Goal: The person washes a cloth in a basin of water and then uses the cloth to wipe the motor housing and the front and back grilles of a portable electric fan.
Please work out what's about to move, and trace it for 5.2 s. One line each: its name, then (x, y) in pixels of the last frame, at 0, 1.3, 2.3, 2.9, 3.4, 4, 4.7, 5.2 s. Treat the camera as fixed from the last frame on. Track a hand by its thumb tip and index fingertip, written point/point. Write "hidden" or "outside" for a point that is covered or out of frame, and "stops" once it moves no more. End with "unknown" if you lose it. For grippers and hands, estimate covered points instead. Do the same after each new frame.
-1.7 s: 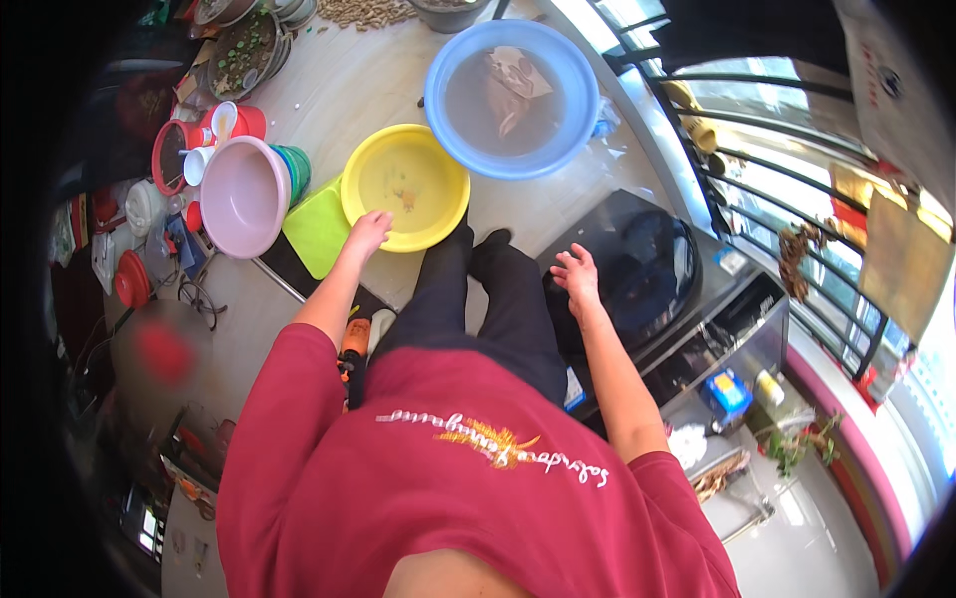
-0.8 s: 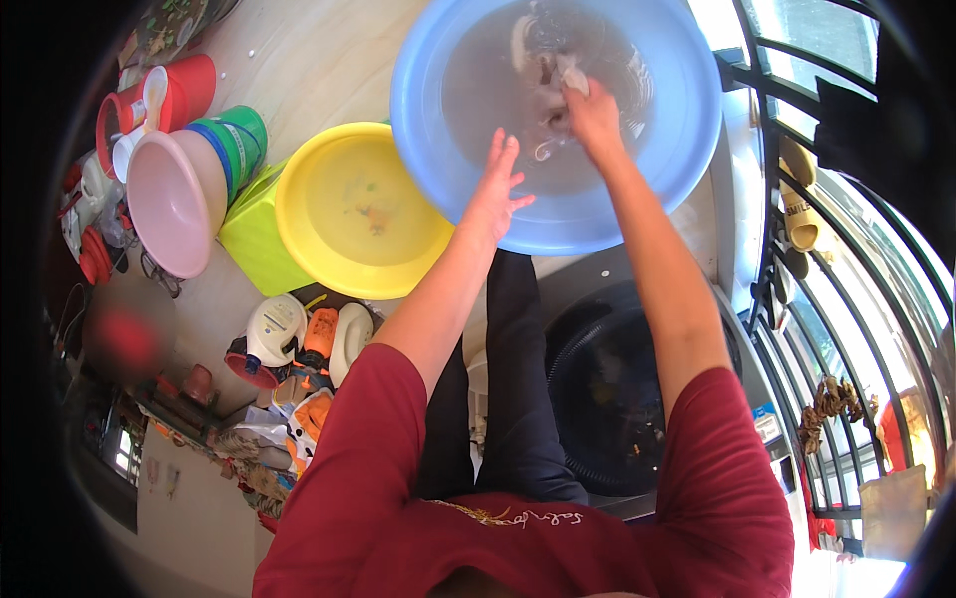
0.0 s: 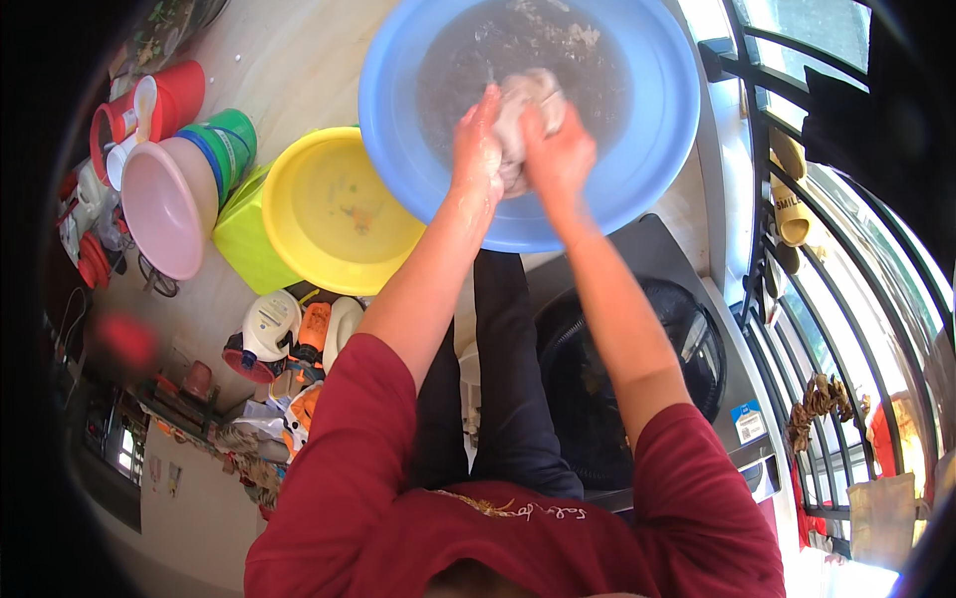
beige cloth: (526, 120) (508, 152) (502, 189) (563, 172) (561, 135) (566, 174) (570, 156) (557, 196)
left hand: (486, 90)/(503, 93) (506, 112)/(519, 106) (513, 95)/(527, 111) (578, 180)/(576, 150) (564, 172)/(545, 139) (528, 145)/(582, 146) (588, 211)/(580, 198) (582, 261)/(544, 187)
right hand: (520, 113)/(545, 112) (481, 174)/(506, 145) (545, 258)/(526, 237) (583, 123)/(552, 105) (568, 93)/(568, 92) (654, 142)/(572, 103) (555, 136)/(566, 138) (568, 176)/(599, 156)

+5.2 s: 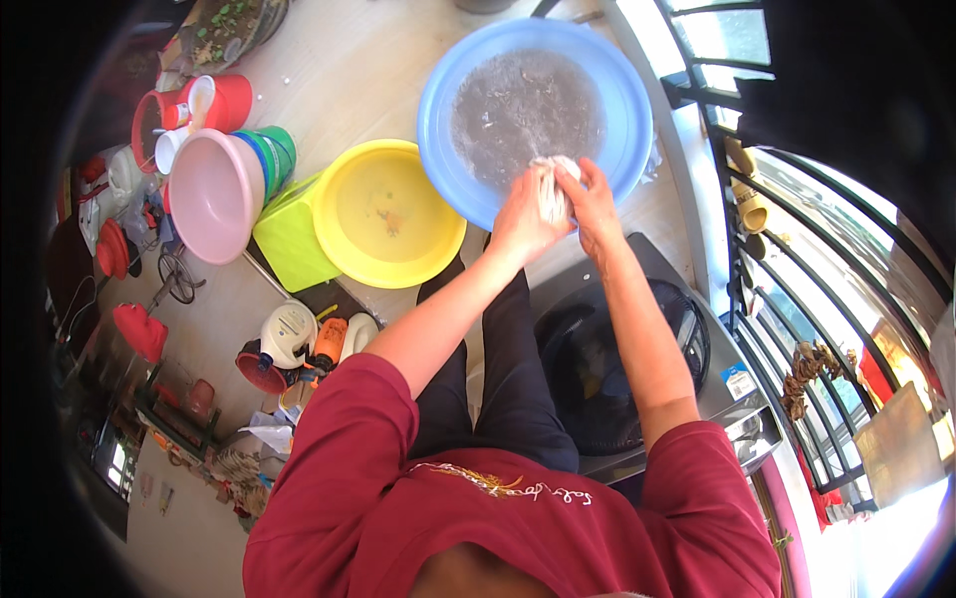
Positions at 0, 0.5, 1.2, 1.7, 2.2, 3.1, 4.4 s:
beige cloth: (554, 187) (454, 349) (292, 550) (205, 555) (171, 496) (118, 447) hidden
left hand: (574, 226)/(545, 175) (456, 283)/(519, 271) outside (211, 537)/(194, 519) (187, 476)/(176, 468) (137, 469)/(131, 461) (81, 399)/(81, 394)
right hand: (561, 167)/(583, 161) (497, 378)/(485, 351) (306, 555)/(260, 512) (208, 557)/(186, 544) (160, 522)/(171, 523) (114, 445)/(118, 448) unknown

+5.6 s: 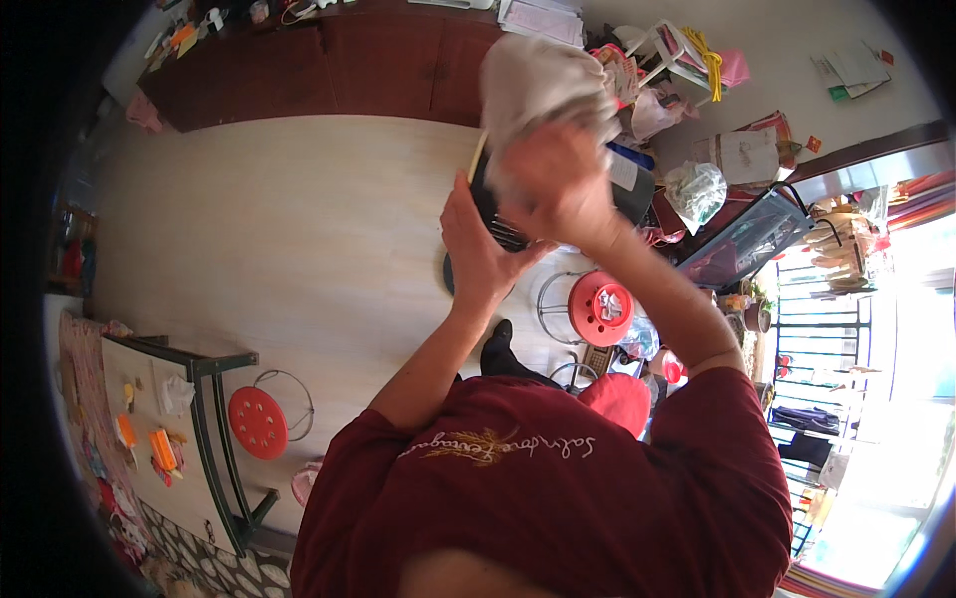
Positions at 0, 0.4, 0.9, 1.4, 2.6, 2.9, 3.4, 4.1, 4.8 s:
beige cloth: (541, 97) (513, 108) (591, 57) (522, 121) (508, 166) (553, 77) (588, 85) (588, 86) (574, 201)
dark green pedestal fan: (545, 187) (535, 170) (540, 153) (545, 152) (539, 144) (536, 166) (525, 156) (531, 150) (547, 147)
left hand: (542, 241)/(467, 178) (539, 226)/(462, 164) (529, 235)/(456, 169) (524, 236)/(451, 172) (517, 247)/(453, 178) (517, 241)/(444, 171) (513, 249)/(435, 181) (528, 240)/(434, 178) (499, 120)/(491, 102)
right hand: (520, 195)/(517, 164) (521, 119)/(528, 83) (584, 57)/(595, 46) (522, 132)/(536, 106) (515, 145)/(512, 117) (592, 53)/(599, 35) (594, 76)/(592, 59) (586, 73)/(591, 66) (565, 218)/(584, 167)

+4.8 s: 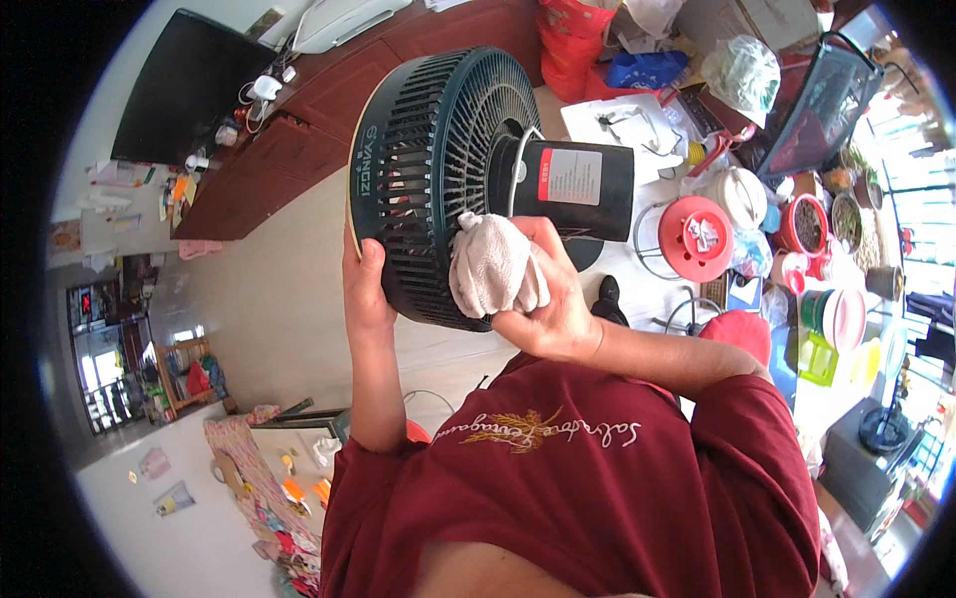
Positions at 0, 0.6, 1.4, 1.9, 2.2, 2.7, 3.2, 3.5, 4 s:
beige cloth: (494, 266) (486, 66) (528, 76) (499, 304) (485, 150) (522, 283) (449, 156) (533, 310) (483, 242)
dark green pedestal fan: (471, 179) (460, 188) (472, 179) (462, 187) (461, 192) (472, 205) (477, 204) (479, 202) (477, 189)
left hand: (365, 241)/(376, 189) (365, 229)/(371, 174) (361, 222)/(348, 158) (353, 214)/(346, 153) (356, 219)/(356, 148) (357, 218)/(361, 148) (366, 229)/(358, 156) (362, 214)/(370, 152) (358, 222)/(360, 156)
right hand: (495, 289)/(487, 217) (486, 88)/(479, 63) (556, 17)/(547, 9) (520, 329)/(490, 309) (518, 120)/(521, 68) (530, 290)/(523, 267) (470, 184)/(471, 153) (535, 317)/(527, 295) (487, 275)/(482, 248)

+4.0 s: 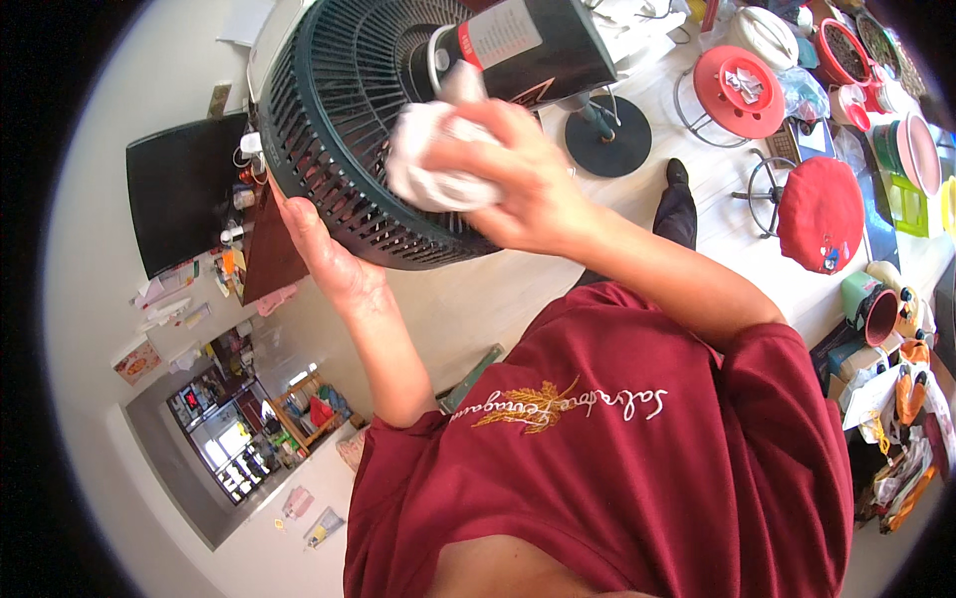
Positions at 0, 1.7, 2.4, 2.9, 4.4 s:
beige cloth: (441, 154) (565, 174) (559, 171) (507, 173) (548, 133)
dark green pedestal fan: (411, 105) (423, 121) stops
left hand: (285, 202)/(283, 144) (277, 206)/(282, 154) (271, 222)/(287, 175) (262, 218)/(290, 175) (256, 225)/(283, 175)
right hand: (469, 188)/(437, 160) (569, 195)/(562, 168) (571, 193)/(561, 170) (533, 216)/(495, 169) (548, 143)/(545, 120)

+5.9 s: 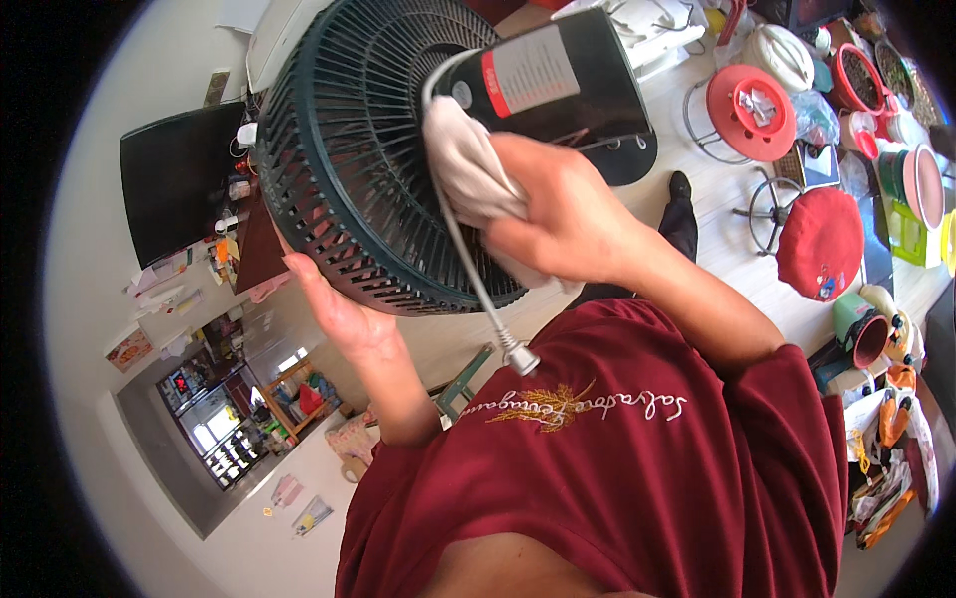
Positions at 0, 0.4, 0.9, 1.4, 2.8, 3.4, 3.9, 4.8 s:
beige cloth: (478, 179) (443, 120) (507, 220) outside (552, 217) (516, 228) (478, 232) (621, 190)
dark green pedestal fan: (418, 142) (409, 147) (410, 135) (424, 130) (429, 152) (431, 144) (433, 134) (441, 132)
left hand: (282, 263)/(298, 201) (293, 263)/(300, 186) (285, 260)/(299, 182) (299, 259)/(303, 181) (272, 245)/(280, 179) (273, 243)/(273, 185) (264, 250)/(269, 189) (262, 248)/(273, 193)
right hand: (499, 219)/(479, 175) (448, 136)/(427, 69) (518, 265)/(522, 219) outside (589, 242)/(564, 221) (552, 261)/(534, 257) (524, 262)/(513, 254) (619, 190)/(611, 170)

